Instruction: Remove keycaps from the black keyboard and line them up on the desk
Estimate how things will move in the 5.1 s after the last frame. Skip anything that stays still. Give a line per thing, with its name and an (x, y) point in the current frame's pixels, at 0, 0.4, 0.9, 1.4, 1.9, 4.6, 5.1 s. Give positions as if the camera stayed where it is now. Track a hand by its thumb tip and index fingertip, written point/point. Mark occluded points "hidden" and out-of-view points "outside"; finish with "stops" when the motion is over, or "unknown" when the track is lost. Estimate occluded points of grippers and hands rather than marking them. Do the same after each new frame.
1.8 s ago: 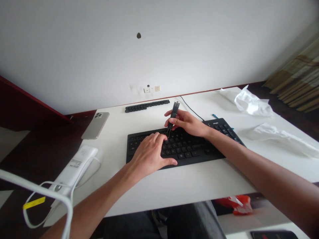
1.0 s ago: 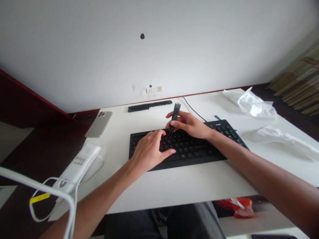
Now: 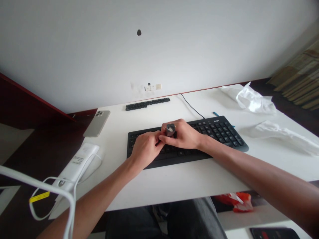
black keycap puller: (170, 131) (177, 139) (174, 137) (179, 126) (178, 130) (127, 102) (128, 102)
black keycap: hidden hidden hidden hidden hidden (164, 117) (151, 109)
left hand: (164, 138)/(160, 144) (164, 138)/(162, 138) (166, 141)/(174, 133) (167, 140)/(170, 139) (169, 141)/(170, 129) (126, 109)/(130, 114) (127, 109)/(130, 114)
right hand: (160, 138)/(167, 140) (157, 138)/(167, 144) (155, 136)/(162, 145) (161, 124)/(171, 137) (162, 126)/(172, 134) (165, 118)/(165, 118) (153, 109)/(151, 110)

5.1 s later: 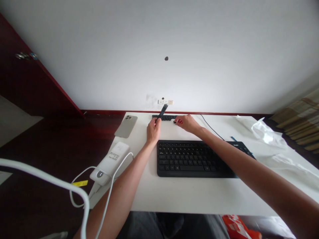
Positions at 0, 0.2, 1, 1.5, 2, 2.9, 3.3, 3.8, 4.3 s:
black keycap puller: (162, 113) (162, 113) (162, 113) (163, 113) (191, 131) (208, 133) (219, 124) (215, 130) (213, 132)
left hand: (160, 119)/(160, 123) (160, 119)/(161, 123) (160, 119)/(161, 124) (161, 119)/(161, 124) (186, 135)/(183, 133) (193, 145)/(195, 131) (203, 156)/(198, 146) (207, 182)/(199, 151) (206, 180)/(199, 152)
right hand: (178, 123)/(175, 123) (177, 122)/(173, 121) (178, 121)/(174, 118) (205, 128)/(203, 128) (196, 145)/(192, 129) (203, 136)/(199, 136) (214, 123)/(213, 125) (213, 124)/(213, 128) (209, 123)/(211, 133)

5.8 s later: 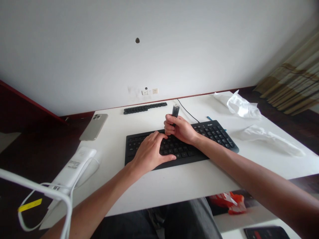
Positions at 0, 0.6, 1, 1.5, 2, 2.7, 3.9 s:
black keycap puller: (173, 118) (174, 125) (173, 126) (173, 139) (175, 139) (181, 132) (154, 109)
left hand: (175, 157)/(168, 140) (171, 151)/(166, 145) (165, 143)/(164, 146) (166, 142)/(167, 141) (169, 144)/(179, 135) (172, 142)/(178, 138) (150, 118)/(150, 118)
right hand: (166, 116)/(173, 124) (161, 126)/(168, 137) (161, 126)/(160, 134) (158, 139)/(168, 147) (161, 139)/(167, 148) (166, 131)/(176, 143) (159, 134)/(160, 125)

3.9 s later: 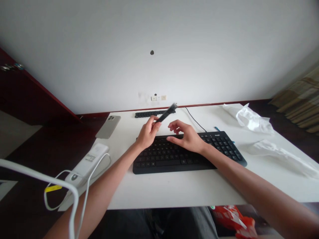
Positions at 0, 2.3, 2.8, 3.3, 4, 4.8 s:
black keycap puller: (165, 115) (138, 105) (138, 106) (147, 110) (163, 116) (182, 126)
left hand: (161, 123)/(160, 123) (135, 112)/(139, 117) (135, 113)/(139, 117) unknown
right hand: (168, 138)/(169, 130) (161, 116)/(158, 117) (162, 116)/(158, 116) (161, 115)/(159, 114) (173, 127)/(171, 119) (179, 124)/(174, 128)

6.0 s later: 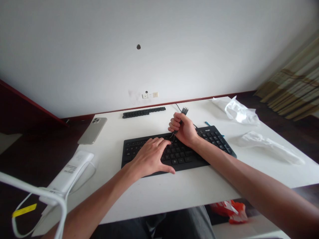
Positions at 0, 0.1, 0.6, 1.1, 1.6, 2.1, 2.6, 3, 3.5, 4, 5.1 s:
black keycap puller: (180, 121) (178, 122) (176, 122) (174, 124) (172, 138) (179, 129) (177, 130) (178, 129) (176, 130) (177, 133) (184, 123)
left hand: (177, 175)/(171, 145) (177, 175)/(171, 145) (177, 169)/(170, 145) (174, 156)/(168, 145) (167, 148)/(168, 150) (169, 149)/(167, 143) (171, 148)/(173, 145) (172, 146)/(169, 144) (171, 145)/(169, 146) (170, 144)/(169, 146) (173, 146)/(174, 141)
right hand: (173, 113)/(180, 122) (172, 113)/(179, 123) (168, 117)/(177, 125) (164, 126)/(174, 134) (159, 144)/(174, 149) (167, 126)/(177, 139) (164, 130)/(174, 141) (166, 127)/(172, 138) (164, 128)/(173, 139) (162, 134)/(172, 143) (173, 118)/(181, 129)

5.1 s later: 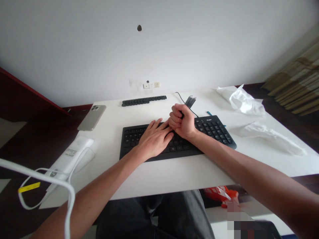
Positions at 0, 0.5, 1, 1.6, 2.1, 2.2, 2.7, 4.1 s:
black keycap puller: (184, 110) (193, 104) (189, 106) (187, 106) (185, 107) (185, 108) (180, 108) (182, 110)
left hand: (172, 134)/(173, 130) (173, 135)/(174, 124) (167, 129)/(167, 130) (172, 134)/(171, 130) (182, 155)/(176, 132) (182, 155)/(176, 133) (180, 151)/(172, 134) (174, 134)/(175, 130)
right hand: (173, 105)/(182, 116) (182, 98)/(191, 109) (177, 102)/(184, 113) (177, 101)/(186, 110) (174, 102)/(184, 112) (174, 103)/(184, 112) (168, 107)/(179, 115) (170, 114)/(181, 119)

